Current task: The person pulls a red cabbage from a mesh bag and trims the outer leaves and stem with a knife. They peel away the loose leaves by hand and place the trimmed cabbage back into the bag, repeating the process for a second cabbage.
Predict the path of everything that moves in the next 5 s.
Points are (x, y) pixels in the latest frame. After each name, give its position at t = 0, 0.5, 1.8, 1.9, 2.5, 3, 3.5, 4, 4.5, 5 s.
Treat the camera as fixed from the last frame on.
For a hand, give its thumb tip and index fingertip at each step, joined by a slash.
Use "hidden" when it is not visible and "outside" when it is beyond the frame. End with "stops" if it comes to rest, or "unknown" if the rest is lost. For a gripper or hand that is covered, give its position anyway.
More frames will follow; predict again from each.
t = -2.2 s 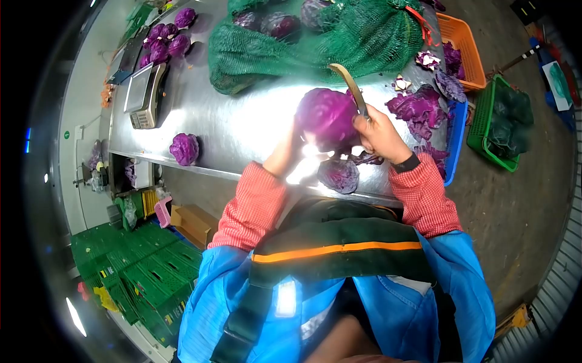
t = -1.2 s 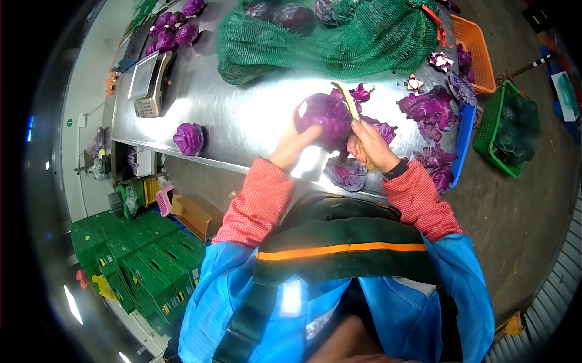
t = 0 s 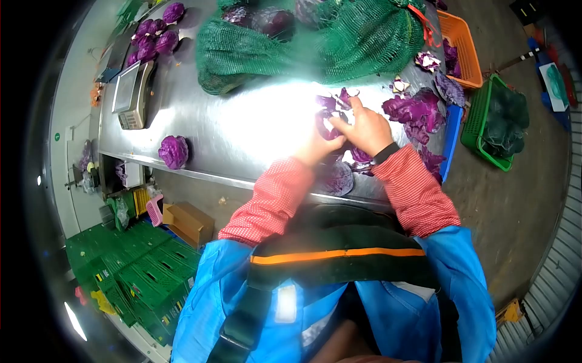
trimmed red cabbage: (329, 125) (320, 141) (322, 151) (316, 152) (314, 151) (314, 149) (324, 139) (335, 125) (318, 148) (327, 136)
curved knife: (344, 114) (356, 128) (339, 93) (334, 106) (339, 124) (338, 128) (338, 132) (348, 125) (338, 113) (346, 146)
left hand: (354, 139)/(326, 106) (332, 134)/(319, 120) (336, 164)/(315, 126) (328, 165)/(311, 129) (326, 160)/(312, 130) (298, 134)/(308, 138) (346, 154)/(325, 125) (359, 137)/(331, 117) (334, 165)/(319, 130) (346, 152)/(320, 127)
right hand: (337, 116)/(353, 102) (349, 134)/(358, 126) (346, 106)/(355, 103) (332, 127)/(341, 112) (340, 130)/(348, 128) (341, 135)/(347, 127) (347, 144)/(352, 142) (360, 129)/(365, 132) (341, 127)/(348, 120) (352, 151)/(360, 152)

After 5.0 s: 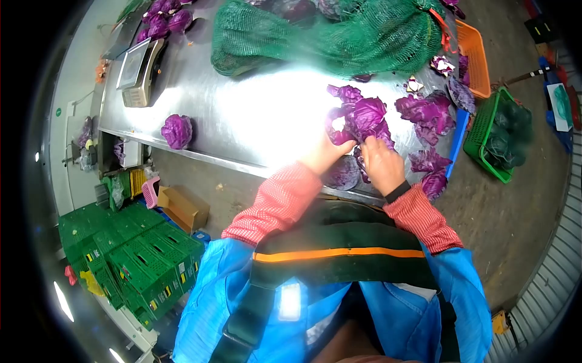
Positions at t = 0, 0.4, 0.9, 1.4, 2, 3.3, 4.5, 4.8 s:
trimmed red cabbage: (341, 126) (344, 124) (346, 124) (335, 130) (348, 130) (333, 138) (347, 114) (339, 125)
curved knife: (358, 138) (357, 133) (403, 112) (377, 124) (372, 149) (366, 114) (377, 92) (351, 101)
left hand: (359, 143)/(335, 116) (363, 141)/(340, 115) (362, 142)/(339, 114) (350, 144)/(337, 113) (363, 143)/(352, 124) (340, 149)/(329, 123) (327, 145)/(307, 99) (351, 146)/(333, 108)
right hand: (364, 144)/(372, 145) (363, 142)/(371, 145) (399, 123)/(402, 126) (371, 128)/(378, 121) (384, 154)/(393, 156) (357, 122)/(369, 111) (376, 102)/(363, 105) (357, 115)/(358, 110)

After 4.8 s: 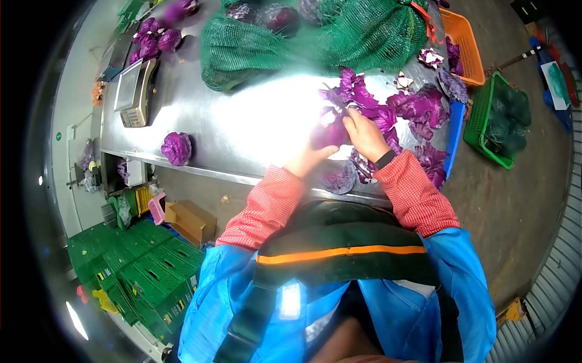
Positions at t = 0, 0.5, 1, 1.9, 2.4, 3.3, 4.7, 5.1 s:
trimmed red cabbage: (329, 130) (353, 103) (341, 118) (333, 143) (323, 151) (324, 148) (236, 139) (170, 90)
curved knife: (340, 104) (357, 121) (357, 104) hidden hidden (348, 115) hidden (409, 107)
pile of purple cabbage leaves: (416, 109) (416, 109) (416, 109) (416, 109) (416, 109) (416, 109) (416, 109) (446, 102)
left hand: (343, 149)/(323, 113) (366, 127)/(335, 96) (350, 138)/(326, 99) (351, 153)/(336, 128) (343, 163)/(328, 131) (322, 149)/(315, 129) (215, 139)/(237, 132) (313, 35)/(301, 23)
right hand: (348, 118)/(348, 113) (369, 132)/(375, 135) (350, 110)/(364, 104) (373, 126)/(382, 129) (350, 106)/(357, 105) (349, 133)/(353, 131) (312, 143)/(311, 139) (411, 115)/(420, 109)

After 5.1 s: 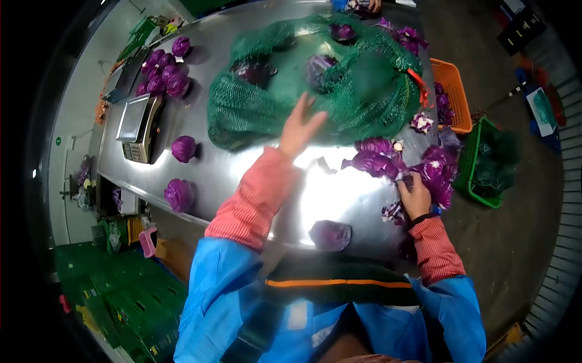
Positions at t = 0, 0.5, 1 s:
curved knife: (400, 174) (346, 81) (400, 89)
bunch of peeled cabbage leaves: (375, 159) (386, 165) (380, 162)
left hand: (320, 112)/(307, 95) (391, 167)/(402, 142) (360, 87)/(370, 105)
right hand: (401, 182)/(410, 175) (353, 89)/(359, 88) (396, 93)/(401, 96)

